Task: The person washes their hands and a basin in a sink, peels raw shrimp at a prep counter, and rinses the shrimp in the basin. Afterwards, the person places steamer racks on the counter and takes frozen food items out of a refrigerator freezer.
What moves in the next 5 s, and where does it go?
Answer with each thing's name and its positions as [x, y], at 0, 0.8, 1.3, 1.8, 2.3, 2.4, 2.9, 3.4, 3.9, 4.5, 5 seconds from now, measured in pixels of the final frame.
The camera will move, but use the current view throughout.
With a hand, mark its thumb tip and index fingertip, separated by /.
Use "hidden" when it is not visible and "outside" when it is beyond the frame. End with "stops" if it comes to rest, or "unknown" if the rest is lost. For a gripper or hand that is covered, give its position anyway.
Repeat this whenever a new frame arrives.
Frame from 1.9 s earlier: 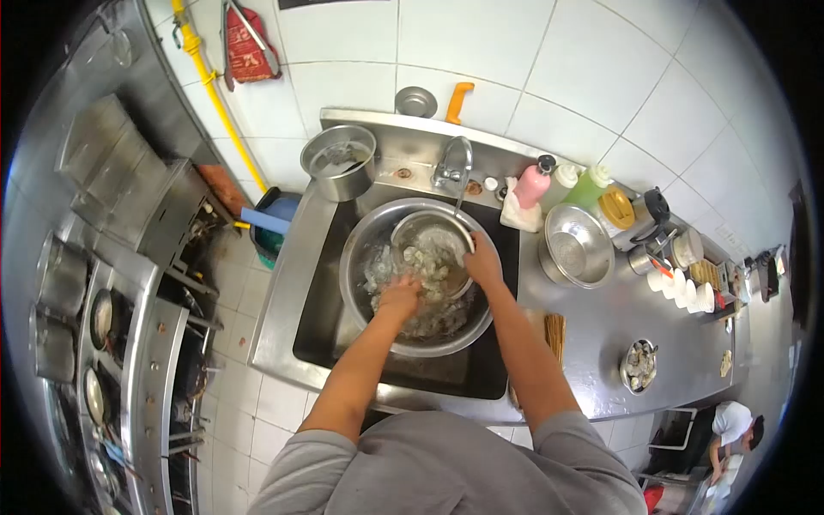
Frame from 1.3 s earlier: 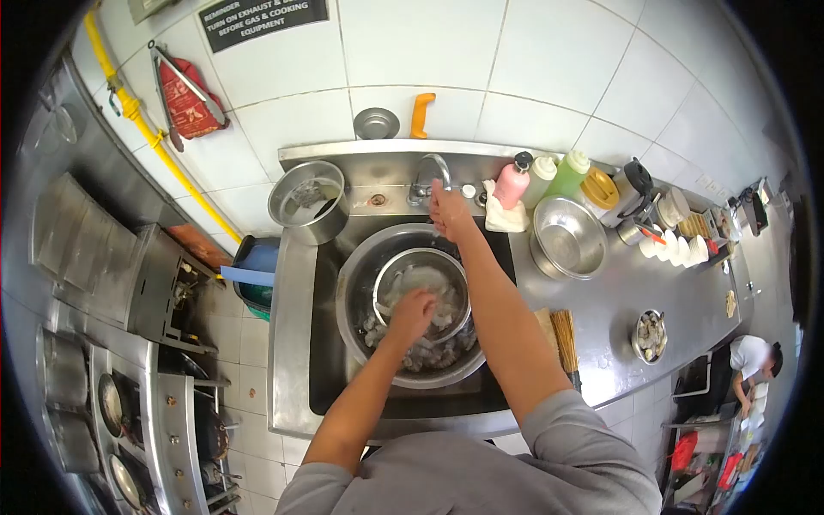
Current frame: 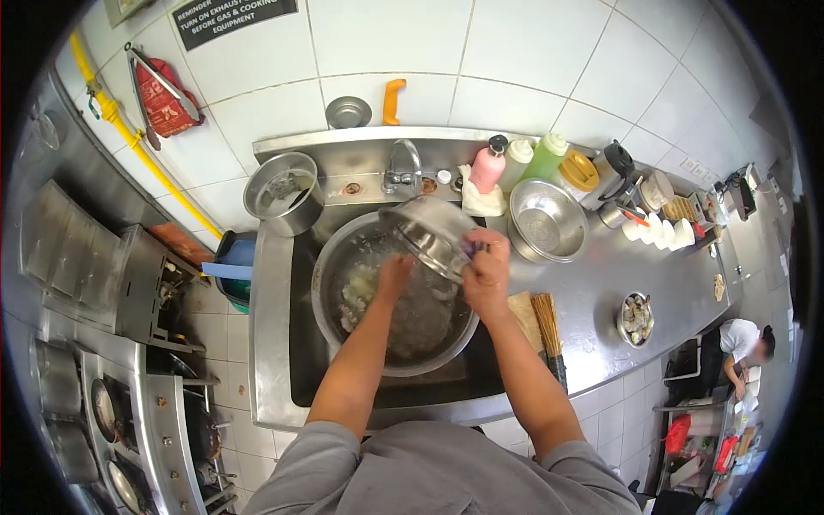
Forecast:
medium steel bowl: [431, 236] [593, 303] stops
bunch of peeled shrimp: [390, 304] [404, 301] [399, 291] [392, 281] [399, 274] [394, 268] [396, 285] [397, 286] [395, 288] [404, 284] [397, 300]
left hand: [405, 263]/[403, 260] [414, 293]/[420, 265] [390, 311]/[388, 292] [389, 268]/[371, 269] [386, 264]/[383, 260] [381, 276]/[373, 267] [387, 272]/[376, 281] [383, 267]/[389, 271] [378, 280]/[379, 285] [388, 271]/[393, 276] [381, 298]/[380, 300]
right hand: [471, 266]/[476, 269] [604, 340]/[597, 342] [422, 331]/[421, 283] [396, 296]/[398, 277] [402, 268]/[413, 256] [409, 273]/[417, 252] [396, 279]/[402, 272] [415, 269]/[416, 263] [415, 274]/[416, 274] [417, 269]/[421, 268] [413, 288]/[424, 284]

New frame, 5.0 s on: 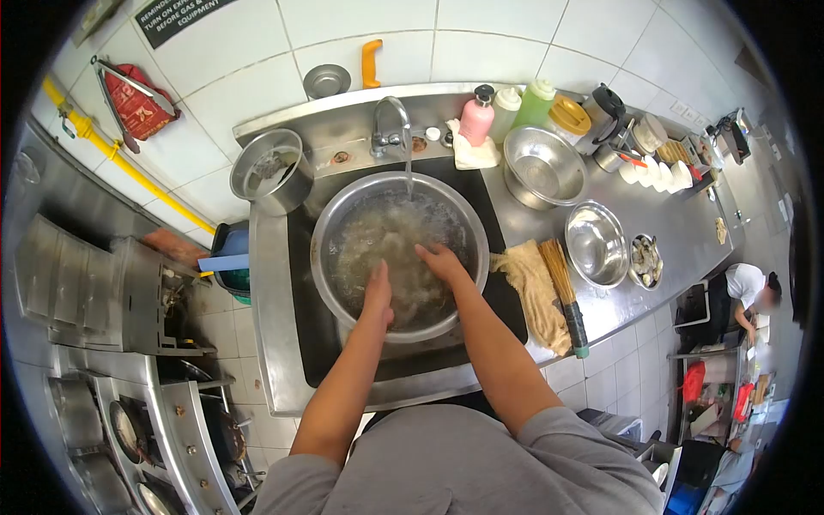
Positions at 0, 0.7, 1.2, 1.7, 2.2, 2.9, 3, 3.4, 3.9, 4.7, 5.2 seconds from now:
bunch of peeled shrimp: [400, 264] [392, 244] [418, 221] [539, 153] [554, 174] stops
handful of peeled shrimp: hidden hidden hidden hidden hidden [412, 281] [408, 284] [405, 291] [385, 236] [572, 134] hidden
left hand: [384, 262]/[383, 266] [380, 241]/[380, 238] [425, 212]/[424, 210] [552, 129]/[548, 127] [414, 219]/[408, 203] [402, 269]/[401, 265] [402, 266]/[400, 269] [394, 259]/[396, 262] [379, 237]/[377, 238] [564, 116]/[557, 116] [441, 199]/[436, 191]
right hand: [416, 248]/[427, 243] [401, 241]/[403, 238] [447, 212]/[444, 204] [566, 143]/[566, 134] [448, 212]/[444, 184] [410, 265]/[418, 266] [411, 259]/[419, 268] [398, 253]/[401, 263] [394, 232]/[392, 221] [580, 124]/[577, 117] [548, 179]/[548, 172]

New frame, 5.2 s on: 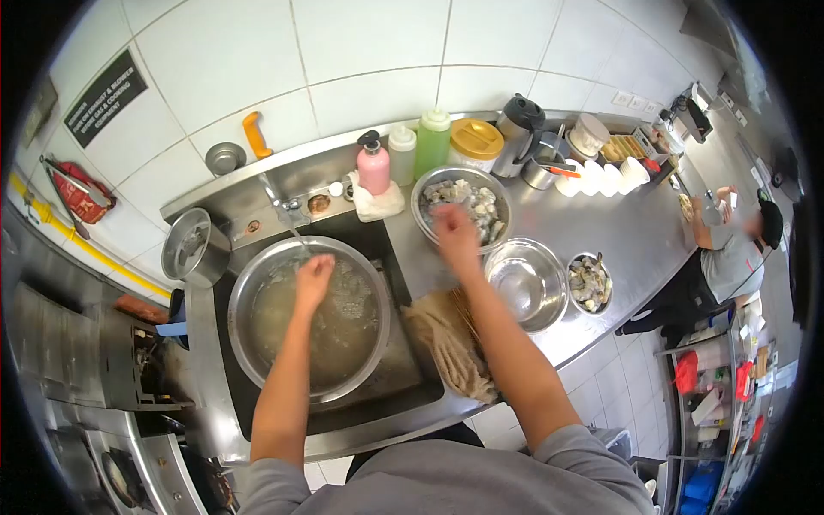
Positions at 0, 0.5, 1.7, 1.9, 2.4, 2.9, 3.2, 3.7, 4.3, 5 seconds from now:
handful of peeled shrimp: hidden [310, 313] [309, 352] [297, 313] hidden hidden hidden hidden hidden hidden
left hand: [332, 262]/[330, 253] [310, 324]/[304, 301] [291, 316]/[298, 318] [289, 307]/[294, 307] [388, 184]/[390, 179] [337, 240]/[340, 241] [292, 292]/[285, 278] [315, 330]/[312, 317] [324, 367]/[324, 364] [321, 350]/[327, 349]
right hand: [435, 225]/[434, 218] [307, 324]/[300, 298] [298, 318]/[308, 320] [298, 309]/[305, 302] [406, 188]/[414, 177] [494, 205]/[492, 202] [350, 268]/[344, 242] [333, 333]/[329, 316] [331, 380]/[332, 363] [322, 374]/[324, 368]

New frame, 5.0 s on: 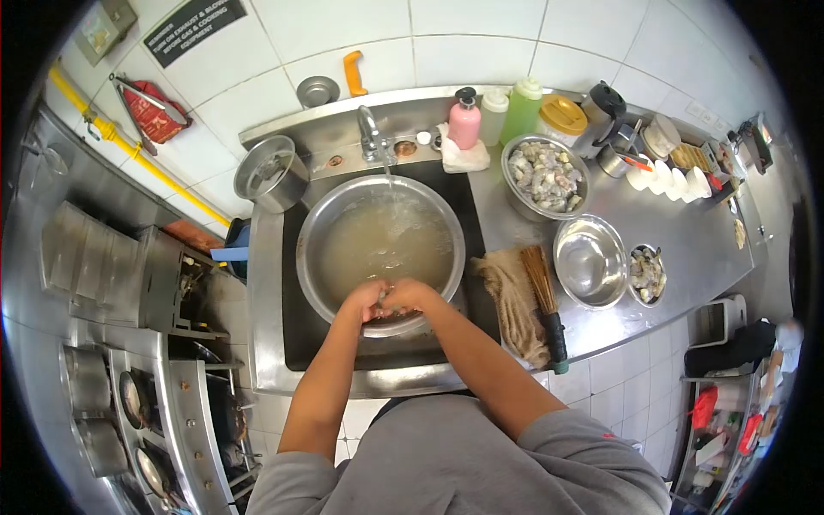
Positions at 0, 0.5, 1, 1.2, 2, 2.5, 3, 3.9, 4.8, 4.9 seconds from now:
large steel basin: [381, 255] [381, 255] [381, 255] [381, 255] [378, 256] [396, 253] [392, 248] [318, 261] [391, 252] [390, 253]
handful of peeled shrimp: [385, 304] [494, 160] hidden hidden hidden hidden hidden hidden hidden hidden
left hand: [388, 286]/[394, 287] [479, 147]/[486, 144] [416, 241]/[414, 224] [372, 253]/[370, 233] [366, 311]/[368, 301] [324, 263]/[311, 242] [344, 274]/[331, 265] [326, 285]/[343, 280] [322, 270]/[320, 261] [320, 268]/[317, 259]
right hand: [386, 309]/[388, 305] [492, 165]/[499, 155] [561, 198]/[564, 188] [481, 259]/[487, 241] [449, 259]/[448, 267] [449, 260]/[450, 250] [410, 252]/[410, 244] [267, 334]/[279, 322] [615, 294]/[610, 292] [641, 305]/[636, 306]

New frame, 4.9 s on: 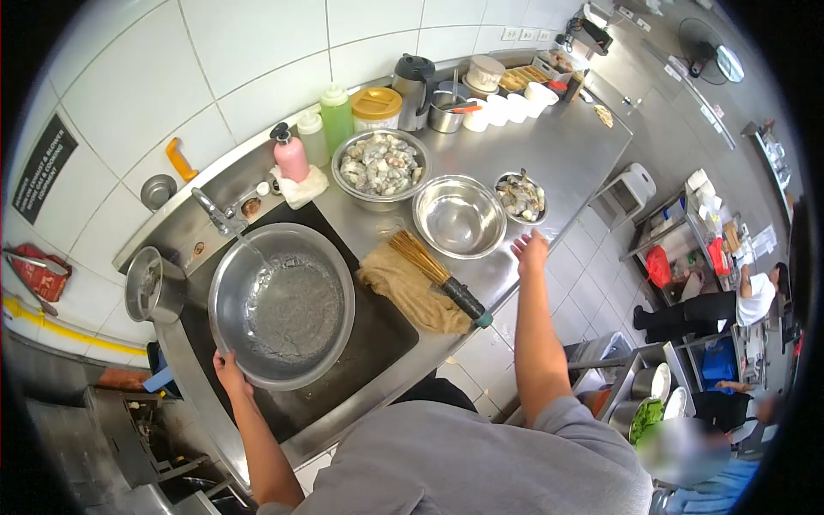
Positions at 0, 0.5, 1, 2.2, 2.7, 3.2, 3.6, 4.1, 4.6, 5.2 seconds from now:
large steel basin: [282, 306] [281, 307] [278, 310] [267, 308] [266, 284] stops
small steel bowl: [520, 198] [529, 191] [399, 204] [250, 262] [261, 260] [253, 265] [251, 277] [260, 251] [249, 287] [261, 277]
bunch of dark-tailed raw shrimp: [520, 197] [529, 190] [403, 202] [266, 322] [268, 306] [286, 308] stops
left hand: [231, 351]/[225, 345] [225, 350]/[214, 344] [221, 353]/[206, 343] [252, 360]/[256, 342] [243, 341]/[254, 323] [192, 343]/[186, 334] [253, 279]/[249, 274] [251, 282]/[237, 265] [229, 308]/[218, 281] [274, 281]/[266, 268]
right hand: [528, 226]/[525, 229] [540, 205]/[533, 204] [437, 192]/[434, 195] [268, 245]/[270, 246] [276, 246]/[277, 244] [271, 248]/[274, 250] [268, 261]/[273, 263] [282, 241]/[289, 243] [231, 264]/[235, 245] [284, 264]/[263, 239]

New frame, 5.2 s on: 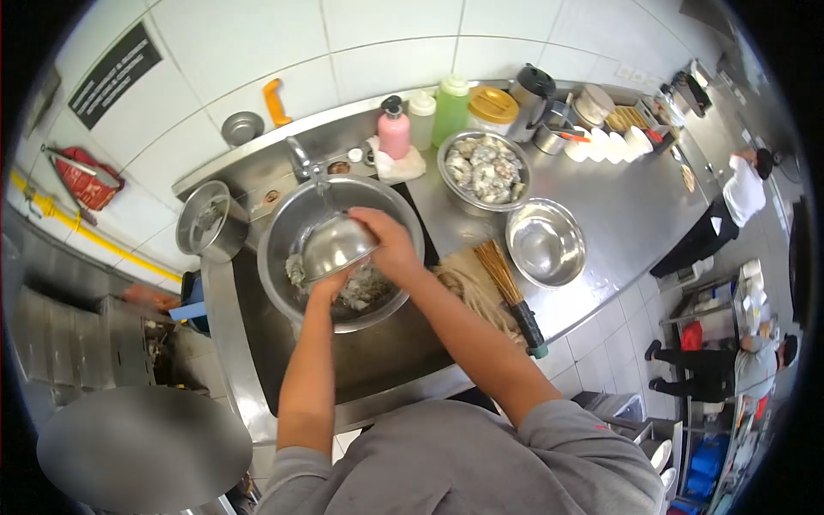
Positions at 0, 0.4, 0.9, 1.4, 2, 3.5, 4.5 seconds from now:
small steel bowl: [339, 247] [617, 266] [607, 272] stops
bunch of dark-tailed raw shrimp: [350, 281] [341, 257] [351, 263] [362, 259] [346, 266] [355, 254] [355, 254]
left hand: [349, 254]/[343, 238] [385, 263]/[361, 231] [351, 271]/[345, 249] [369, 302]/[362, 254] [323, 262]/[321, 247] [342, 160]/[346, 175] [329, 188]/[332, 199]
right hand: [373, 244]/[359, 213] [620, 289]/[625, 285] [612, 290]/[620, 296] [405, 277]/[404, 229] [342, 265]/[338, 251] [386, 255]/[398, 263] [475, 345]/[482, 347]

